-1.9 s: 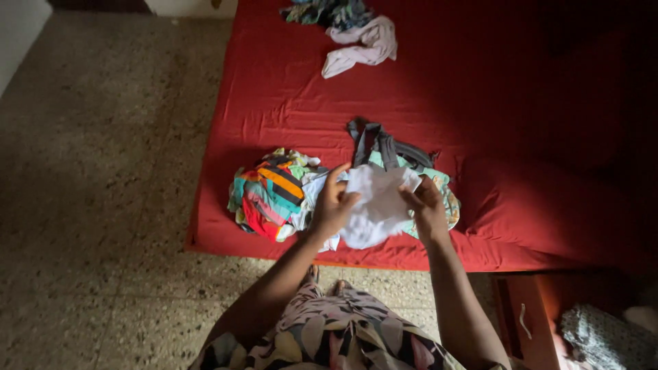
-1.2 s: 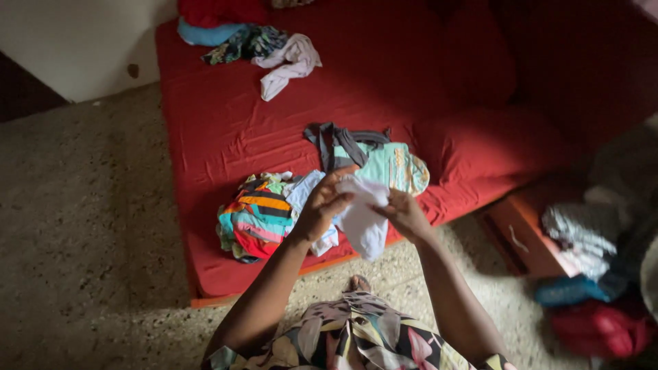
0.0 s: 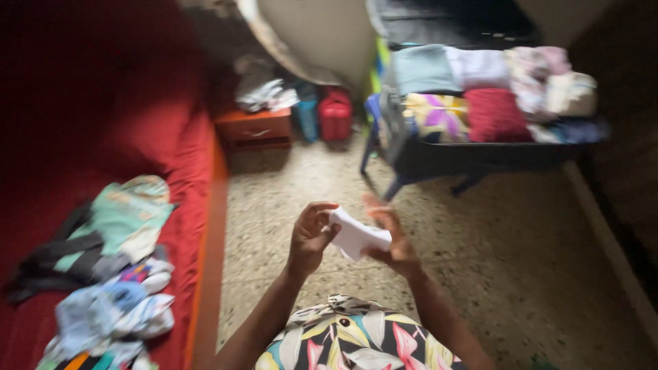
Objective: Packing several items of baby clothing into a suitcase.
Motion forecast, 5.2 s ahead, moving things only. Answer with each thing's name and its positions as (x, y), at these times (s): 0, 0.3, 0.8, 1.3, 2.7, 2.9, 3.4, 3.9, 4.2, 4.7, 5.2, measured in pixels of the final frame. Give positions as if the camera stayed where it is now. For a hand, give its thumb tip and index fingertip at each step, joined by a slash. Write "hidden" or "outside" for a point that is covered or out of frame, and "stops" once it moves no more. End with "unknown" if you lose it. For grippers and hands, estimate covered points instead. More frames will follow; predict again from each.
white baby garment: (357, 236) (447, 232) (527, 209) (519, 147) (558, 75) (578, 54) (557, 66) (544, 78) (548, 78) (555, 69) hidden
left hand: (339, 228)/(335, 208) (421, 217)/(412, 202) (501, 208)/(508, 214) (506, 152)/(505, 151) (544, 73)/(533, 63) (542, 72)/(537, 59) (534, 84)/(536, 74) (541, 93)/(534, 77) (551, 95)/(543, 84) (450, 112)/(442, 108) (336, 266)/(326, 267)
right hand: (358, 251)/(367, 213) (456, 222)/(447, 222) (528, 224)/(506, 212) (539, 173)/(539, 174) (541, 101)/(549, 100) (560, 84)/(573, 71) (520, 94)/(526, 77) (508, 109)/(514, 90) (511, 107)/(515, 89) (491, 96)/(496, 79) (369, 175)/(360, 162)

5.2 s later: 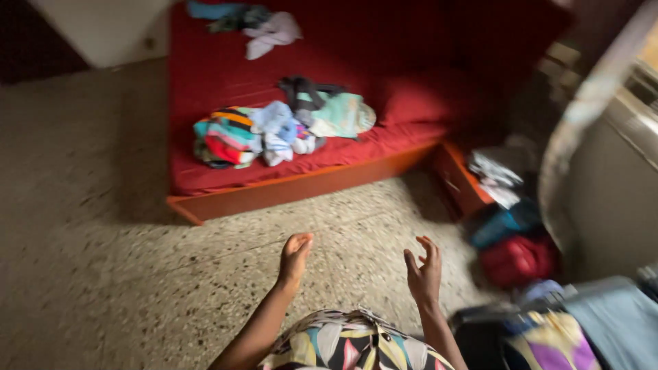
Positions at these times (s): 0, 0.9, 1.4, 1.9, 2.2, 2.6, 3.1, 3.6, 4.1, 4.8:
light blue baby garment: (272, 119) (272, 119) (272, 119) (277, 118) (277, 121) (275, 102) (273, 78) (274, 44) (300, 62) (349, 158)
left hand: (310, 239)/(309, 234) (261, 130)/(259, 129) (260, 123)/(258, 124) (267, 118)/(260, 113) (265, 121)/(259, 113) (266, 94)/(261, 90) (262, 65)/(258, 62) (247, 33)/(248, 32) (284, 35)/(297, 47) (353, 131)/(352, 121)
right hand: (407, 249)/(418, 236) (303, 111)/(307, 102) (277, 101)/(279, 94) (283, 115)/(286, 110) (279, 123)/(280, 115) (275, 102)/(277, 91) (280, 65)/(281, 63) (281, 22)/(283, 16) (312, 42)/(318, 38) (360, 151)/(360, 146)

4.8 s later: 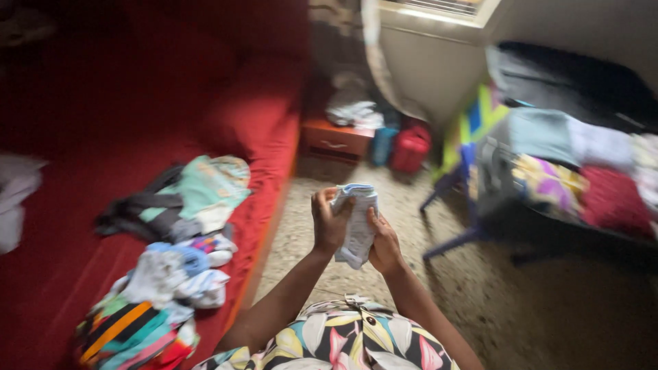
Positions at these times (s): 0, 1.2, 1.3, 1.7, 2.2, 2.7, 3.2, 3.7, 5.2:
light blue baby garment: (357, 223) (601, 234) (611, 229) (640, 220) outside (649, 187) (630, 188) (642, 191) hidden
left hand: (355, 201)/(337, 193) (612, 218)/(613, 212) (620, 209)/(620, 206) (650, 196)/(648, 197) outside/(643, 164) (651, 188)/(655, 171) (637, 192)/(639, 175) (647, 193)/(647, 176) (352, 327)/(335, 333)
right hand: (375, 208)/(358, 204) (633, 253)/(625, 250) (646, 247)/(637, 245) outside outside outside (645, 184)/(654, 170) (644, 188)/outside (376, 241)/(366, 226)

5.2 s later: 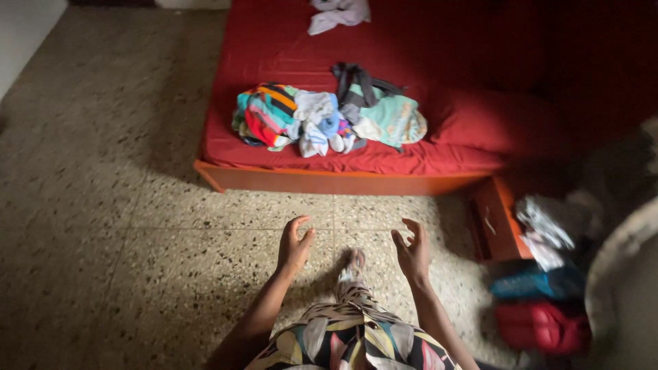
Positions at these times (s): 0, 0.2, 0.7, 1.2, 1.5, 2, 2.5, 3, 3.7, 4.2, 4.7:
off-white patterned baby garment: (314, 106) (314, 106) (314, 106) (314, 106) (314, 106) (310, 109) (307, 103) (301, 92) (324, 80) (336, 31) (340, 31)
left hand: (314, 228)/(307, 217) (313, 193)/(308, 185) (321, 129)/(315, 123) (298, 102)/(294, 99) (304, 106)/(299, 104) (309, 114)/(304, 115) (310, 111)/(305, 111) (309, 80)/(310, 70) (305, 64)/(300, 64) outside outside
right hand: (393, 232)/(405, 220) (386, 189)/(392, 181) (359, 123)/(360, 118) (335, 107)/(338, 106) (327, 105)/(332, 103) (314, 102)/(316, 89) (315, 83)/(312, 78) (315, 86)/(311, 86) (339, 63)/(340, 61) (361, 10)/(357, 13) (367, 4)/(372, 5)

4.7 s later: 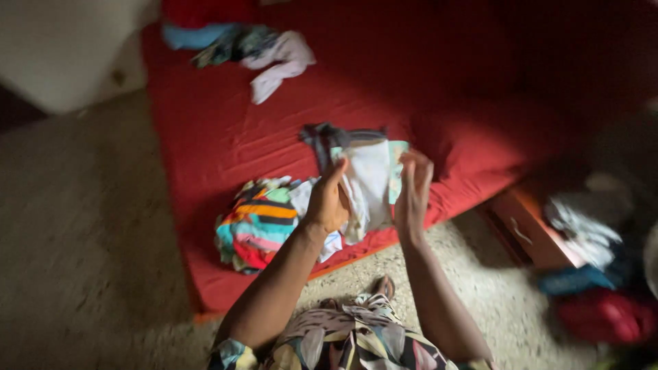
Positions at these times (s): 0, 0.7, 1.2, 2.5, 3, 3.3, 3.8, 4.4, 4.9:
off-white patterned baby garment: (367, 188) outside outside outside outside outside outside outside outside
left hand: (338, 171)/(346, 178) outside/(549, 358) outside outside outside outside outside outside outside
right hand: (410, 165)/(406, 153) outside outside outside outside outside outside outside outside

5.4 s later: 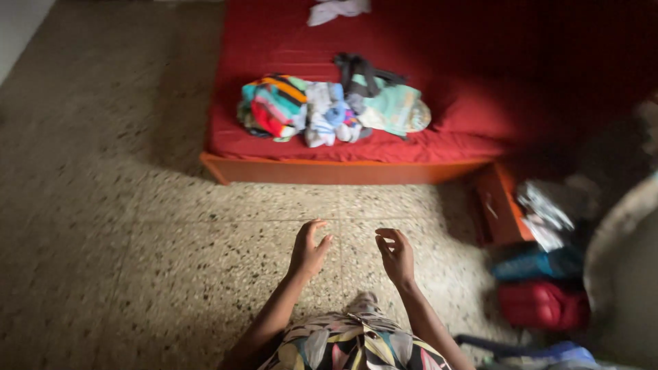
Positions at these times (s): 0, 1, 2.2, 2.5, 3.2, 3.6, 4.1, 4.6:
small white baby garment: (318, 99) (318, 99) (312, 94) (315, 63) (321, 40) (331, 78) (336, 125) (309, 252)
left hand: (331, 236)/(324, 224) (293, 110)/(288, 108) (307, 95)/(302, 98) (303, 57)/(316, 66) (301, 20)/(325, 25) (339, 73)/(350, 76) (333, 102)/(351, 117) (321, 237)/(337, 245)
right hand: (378, 236)/(377, 231) (330, 109)/(331, 107) (311, 96)/(316, 96) (310, 61)/(313, 48) (319, 35)/(323, 26) (295, 63)/(300, 52) (346, 121)/(355, 122) (307, 259)/(332, 265)

